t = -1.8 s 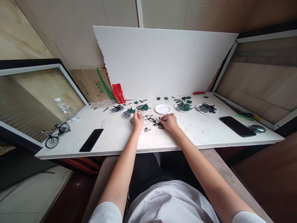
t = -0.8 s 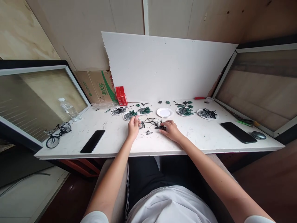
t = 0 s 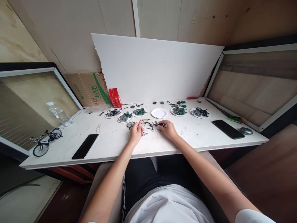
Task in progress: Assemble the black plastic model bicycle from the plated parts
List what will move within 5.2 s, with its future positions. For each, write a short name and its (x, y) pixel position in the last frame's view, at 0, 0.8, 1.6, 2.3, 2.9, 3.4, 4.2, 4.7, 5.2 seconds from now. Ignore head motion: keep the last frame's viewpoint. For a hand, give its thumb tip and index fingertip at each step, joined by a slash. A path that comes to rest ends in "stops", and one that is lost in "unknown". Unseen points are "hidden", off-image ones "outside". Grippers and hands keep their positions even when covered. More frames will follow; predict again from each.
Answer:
black plastic bicycle fork piece: (160, 125) (164, 117) (166, 119) (165, 126) hidden hidden hidden hidden hidden
right hand: (158, 126)/(159, 123) (165, 117)/(166, 117) (167, 119)/(169, 120) (161, 128)/(160, 128) (160, 131)/(159, 133) (160, 130)/(159, 132) (165, 125)/(165, 127) (165, 124)/(163, 126) (165, 123)/(163, 124)

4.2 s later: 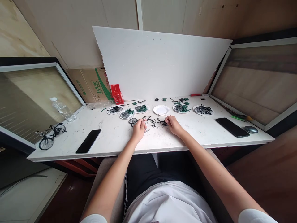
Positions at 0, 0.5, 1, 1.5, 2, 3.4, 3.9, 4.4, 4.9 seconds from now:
small silver bicycle crank part: (144, 122) (144, 122) (145, 123) (153, 124) (155, 124) (153, 124) (156, 121) (155, 123) (155, 124)
left hand: (144, 121)/(147, 121) (144, 121)/(147, 121) (145, 121)/(147, 121) (155, 123)/(157, 124) (157, 124)/(157, 128) (154, 123)/(154, 125) (159, 120)/(158, 120) (156, 122)/(155, 123) (158, 124)/(156, 123)
right hand: (167, 121)/(167, 124) (167, 121)/(165, 123) (167, 120)/(165, 121) (163, 120)/(160, 122) (158, 123)/(157, 125) stops

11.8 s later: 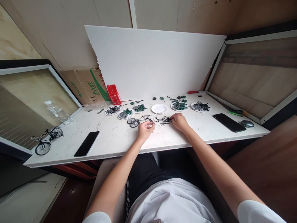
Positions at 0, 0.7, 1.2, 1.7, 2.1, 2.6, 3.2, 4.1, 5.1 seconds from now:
small black screwdriver: (169, 118) (171, 118) (170, 113) (160, 121) stops
small silver bicycle crank part: (152, 125) (152, 125) (149, 125) (145, 124) (146, 125) (147, 125) stops
left hand: (156, 125)/(155, 124) (156, 126)/(155, 124) (155, 125)/(152, 124) (151, 122)/(148, 121) stops
right hand: (174, 120)/(170, 119) (172, 118)/(173, 119) (171, 112)/(173, 114) (158, 121)/(156, 120) stops

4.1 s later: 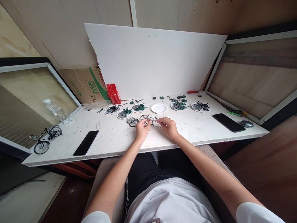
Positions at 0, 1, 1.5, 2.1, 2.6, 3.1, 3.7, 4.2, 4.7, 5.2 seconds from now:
right hand: (159, 121)/(156, 122) (158, 122)/(156, 121) (158, 121)/(157, 123) (160, 119)/(163, 128) (158, 124)/(159, 123) (157, 124)/(159, 123) (157, 123)/(157, 125) (157, 122)/(159, 126) stops

